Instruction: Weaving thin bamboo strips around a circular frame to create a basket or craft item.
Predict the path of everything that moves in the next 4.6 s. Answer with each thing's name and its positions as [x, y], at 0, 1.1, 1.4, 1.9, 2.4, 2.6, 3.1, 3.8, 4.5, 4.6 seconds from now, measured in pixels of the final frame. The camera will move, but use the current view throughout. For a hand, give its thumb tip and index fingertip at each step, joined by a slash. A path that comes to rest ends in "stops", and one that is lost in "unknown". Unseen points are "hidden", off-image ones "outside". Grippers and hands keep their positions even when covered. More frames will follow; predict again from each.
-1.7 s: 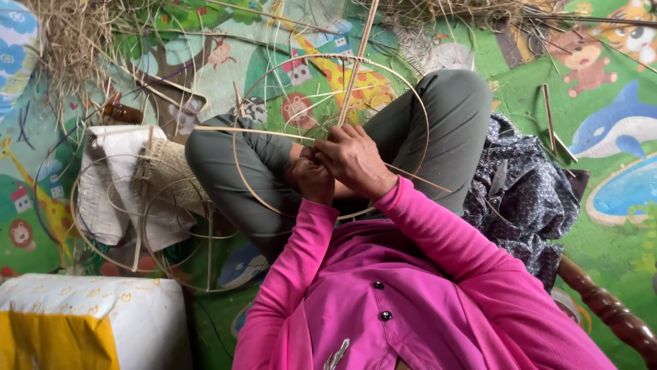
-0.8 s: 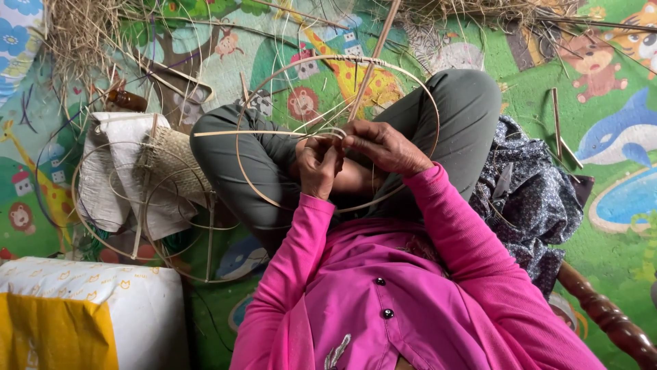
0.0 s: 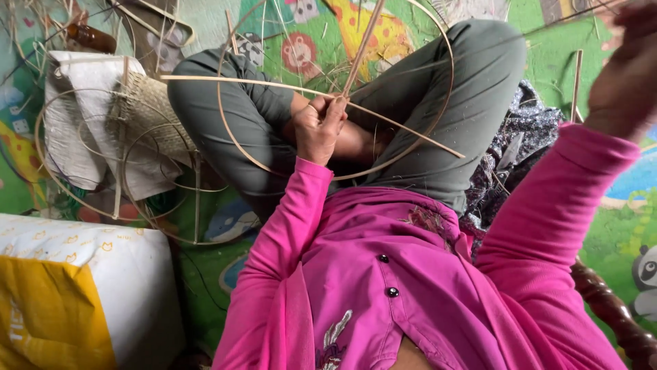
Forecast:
bamboo hoop frame with crossed sticks: [343, 99] [352, 105] [352, 106] [356, 110] [367, 128] [373, 133] [365, 124] [360, 114] [358, 108] [357, 108]
thin bamboo binding strip: hidden [424, 70] [432, 97] [442, 100] [412, 138] [405, 136] [339, 76] [334, 71] [328, 92] [333, 93]
left hand: [344, 105]/[344, 105] [352, 109]/[348, 106] [352, 110]/[349, 107] [349, 117]/[349, 114] [358, 133]/[359, 132] [366, 139]/[370, 124] [357, 129]/[358, 122] [358, 116]/[358, 122] [349, 123]/[356, 134] [348, 115]/[353, 115]

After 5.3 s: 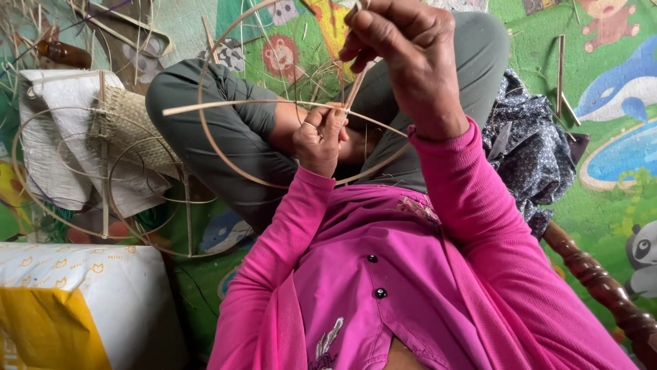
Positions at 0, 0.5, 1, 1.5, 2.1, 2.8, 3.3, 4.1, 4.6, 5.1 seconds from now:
bamboo hoop frame with crossed sticks: [345, 111] [342, 118] [331, 128] [331, 130] [327, 123] [333, 128] [331, 129] [333, 125] stops
thin bamboo binding strip: [357, 72] [361, 66] [347, 91] [347, 88] [380, 112] [456, 130] [451, 133] [450, 133] [451, 137] [334, 122]
left hand: [340, 113]/[341, 109] [338, 115]/[331, 109] [325, 124]/[317, 110] [324, 124]/[316, 106] [322, 125]/[327, 118] [330, 128]/[332, 123] [325, 130]/[329, 129] [331, 124]/[335, 125] [340, 129]/[338, 120] [342, 128]/[339, 124]
right hand: [360, 22]/[347, 18] [467, 34]/[464, 6] [364, 109]/[357, 109] [340, 130]/[331, 127] [429, 113]/[416, 88] [346, 127]/[344, 134] [339, 132]/[342, 123] [348, 126]/[343, 133] [352, 136]/[347, 139] [347, 127]/[327, 126]

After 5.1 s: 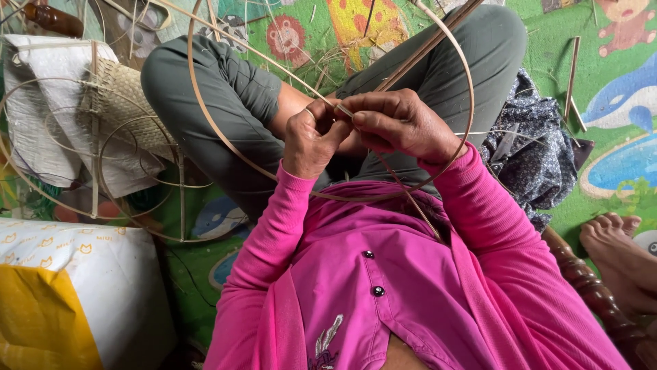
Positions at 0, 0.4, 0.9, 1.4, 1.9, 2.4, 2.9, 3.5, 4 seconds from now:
bamboo hoop frame with crossed sticks: [347, 115] [353, 123] [353, 128] [347, 128] [348, 122] [347, 123] [352, 126] [358, 126] [350, 128]
thin bamboo binding strip: [347, 111] [369, 101] [380, 98] [408, 89] [448, 85] [392, 85] [372, 105] [397, 77] [414, 94]
left hand: [352, 118]/[350, 114] [349, 116]/[350, 120] [350, 121]/[337, 93] [341, 126]/[345, 122] [344, 121]/[347, 113] [351, 125]/[348, 116] [353, 116]/[348, 134] [357, 121]/[347, 112] [346, 129]/[352, 118]
right hand: [361, 118]/[340, 115] [379, 121]/[370, 131] [359, 120]/[350, 113] [460, 29]/[470, 34] [361, 123]/[359, 121] [369, 134]/[352, 129] [395, 105]/[387, 134] [376, 106]/[359, 105] [511, 30]/[505, 14]

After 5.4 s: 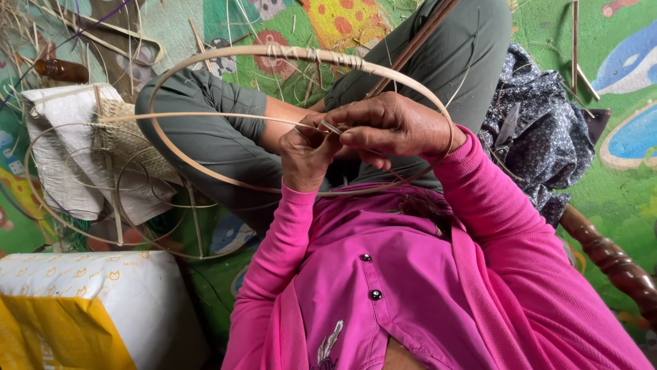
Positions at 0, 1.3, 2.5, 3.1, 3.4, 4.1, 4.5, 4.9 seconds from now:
bamboo hoop frame with crossed sticks: [331, 129] [339, 134] [346, 131] [344, 136] [343, 146] [338, 134] [342, 133] [343, 132]
thin bamboo binding strip: [335, 127] [396, 93] [456, 95] [358, 122] [371, 111] [423, 77] [443, 84] [447, 86]
left hand: [349, 127]/[341, 128] [333, 128]/[342, 121] [353, 127]/[349, 119] [347, 126]/[346, 130] [352, 133]/[346, 136] [336, 133]/[339, 125] [351, 131]/[346, 125] [351, 127]/[347, 121]
right hand: [350, 137]/[324, 130] [433, 66]/[438, 69] [370, 143]/[365, 145] [382, 134]/[372, 145] [361, 134]/[344, 131] [473, 54]/[472, 33] [361, 130]/[362, 138] [366, 141]/[356, 143]

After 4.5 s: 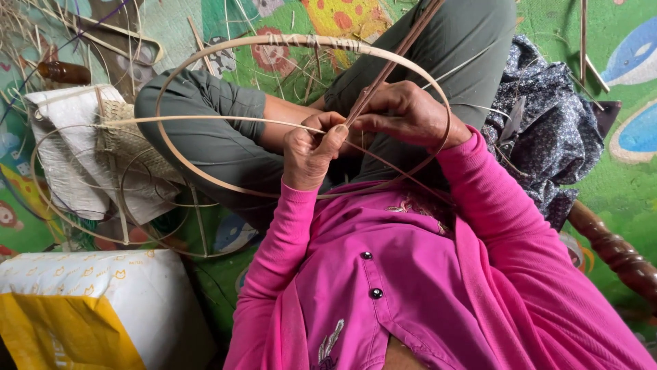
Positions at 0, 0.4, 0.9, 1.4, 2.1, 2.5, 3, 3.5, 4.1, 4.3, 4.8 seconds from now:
thin bamboo binding strip: [441, 78] [445, 80] [354, 133] [389, 118] [373, 110] [444, 78] [341, 127] [395, 105] [401, 79] [424, 68] [447, 68]
left hand: [349, 128]/[345, 122] [349, 125]/[346, 118] [349, 123]/[348, 128] [348, 128]/[340, 134] [341, 124]/[343, 119] [347, 123]/[342, 112] [346, 119]/[342, 124] [348, 121]/[344, 133] [337, 129]/[340, 115] [332, 119]/[334, 110] [346, 118]/[344, 114]
right hand: [359, 127]/[360, 135] [363, 139]/[354, 140] [376, 128]/[363, 141] [357, 125]/[345, 126] [382, 108]/[374, 91] [361, 128]/[359, 132] [363, 129]/[347, 138] [356, 119]/[337, 115] [451, 54]/[449, 52] [502, 46]/[512, 14] [351, 117]/[354, 104]

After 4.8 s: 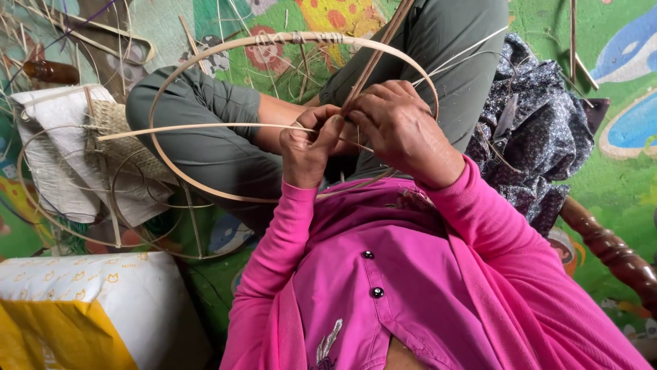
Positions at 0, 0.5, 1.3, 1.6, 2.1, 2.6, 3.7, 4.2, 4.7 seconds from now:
bamboo hoop frame with crossed sticks: [335, 123] [334, 127] [335, 133] [333, 134] [327, 124] [322, 119] [309, 127] [309, 129] [310, 133]
thin bamboo binding strip: [441, 68] [338, 116] [227, 112] [333, 84] [346, 102] [338, 112] [308, 106] [309, 112] [316, 122]
left hand: [343, 119]/[340, 115] [341, 120]/[336, 116] [340, 120]/[338, 127] [339, 117]/[333, 130] [287, 104]/[328, 94] [272, 109]/[324, 90] [312, 111]/[318, 116] [309, 118]/[313, 119] [310, 125]/[315, 123]
right hand: [347, 118]/[350, 105] [346, 122]/[325, 119] [355, 121]/[341, 109] [349, 118]/[338, 116] [351, 111]/[352, 111] [336, 96]/[330, 99] [309, 100]/[300, 99] [308, 101]/[297, 98] [323, 120]/[327, 123]

